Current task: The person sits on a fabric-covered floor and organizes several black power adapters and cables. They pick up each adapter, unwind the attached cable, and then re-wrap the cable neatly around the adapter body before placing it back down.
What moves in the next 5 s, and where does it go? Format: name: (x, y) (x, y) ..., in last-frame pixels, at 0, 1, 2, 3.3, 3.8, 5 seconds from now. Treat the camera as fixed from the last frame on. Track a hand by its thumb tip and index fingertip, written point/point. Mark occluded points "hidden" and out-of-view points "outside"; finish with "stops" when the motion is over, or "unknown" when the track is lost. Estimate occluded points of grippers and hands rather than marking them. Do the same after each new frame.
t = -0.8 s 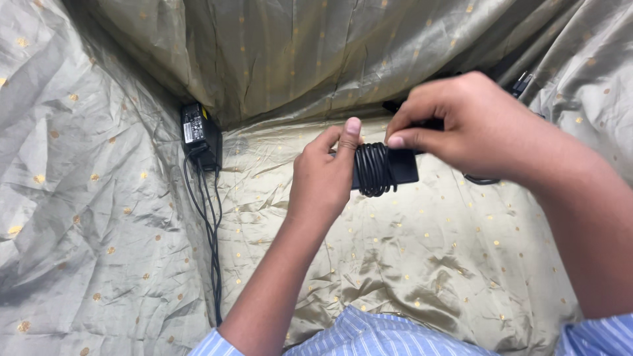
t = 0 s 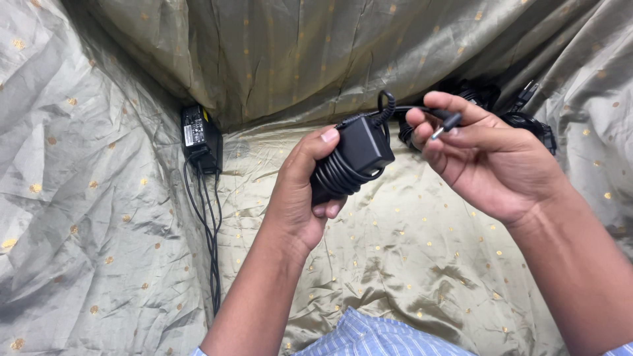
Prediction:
black power adapter with wrapped cable: (348, 161) (359, 166) (337, 184) (314, 168) (302, 158) (326, 153)
left hand: (330, 134)/(346, 135) (363, 141)/(356, 136) (357, 169)/(337, 153) (323, 154)/(306, 142) (316, 139)/(295, 124) (350, 142)/(331, 117)
right hand: (450, 130)/(430, 100) (436, 129)/(424, 116) (388, 161)/(388, 158) (385, 144)/(371, 151) (394, 112)/(384, 133) (383, 106)/(382, 111)

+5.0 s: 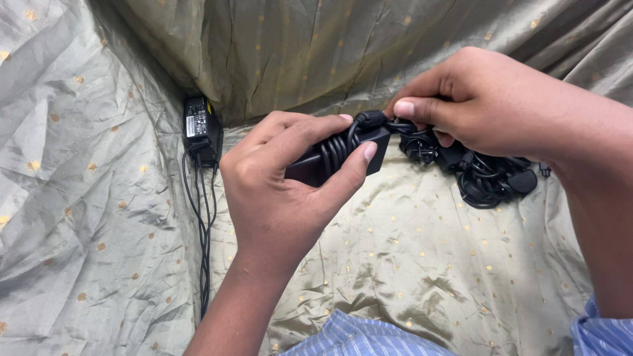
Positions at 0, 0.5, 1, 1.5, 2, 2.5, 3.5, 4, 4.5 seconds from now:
black power adapter with wrapped cable: (334, 156) (318, 152) (337, 181) (345, 195) (347, 209) (345, 215) (328, 197) (321, 195) (315, 192)
left hand: (363, 148)/(345, 121) (349, 134)/(328, 119) (357, 171)/(341, 161) (361, 193)/(345, 184) (365, 203)/(349, 197) (357, 200)/(343, 196) (339, 180)/(325, 178) (331, 175)/(316, 175) (324, 169)/(312, 171)
right hand: (394, 113)/(392, 118) (383, 145)/(373, 104) (382, 172)/(366, 149) (391, 199)/(382, 173) (395, 213)/(387, 196) (399, 196)/(402, 183) (384, 167)/(375, 163) (368, 154)/(361, 161) (366, 178)/(352, 157)

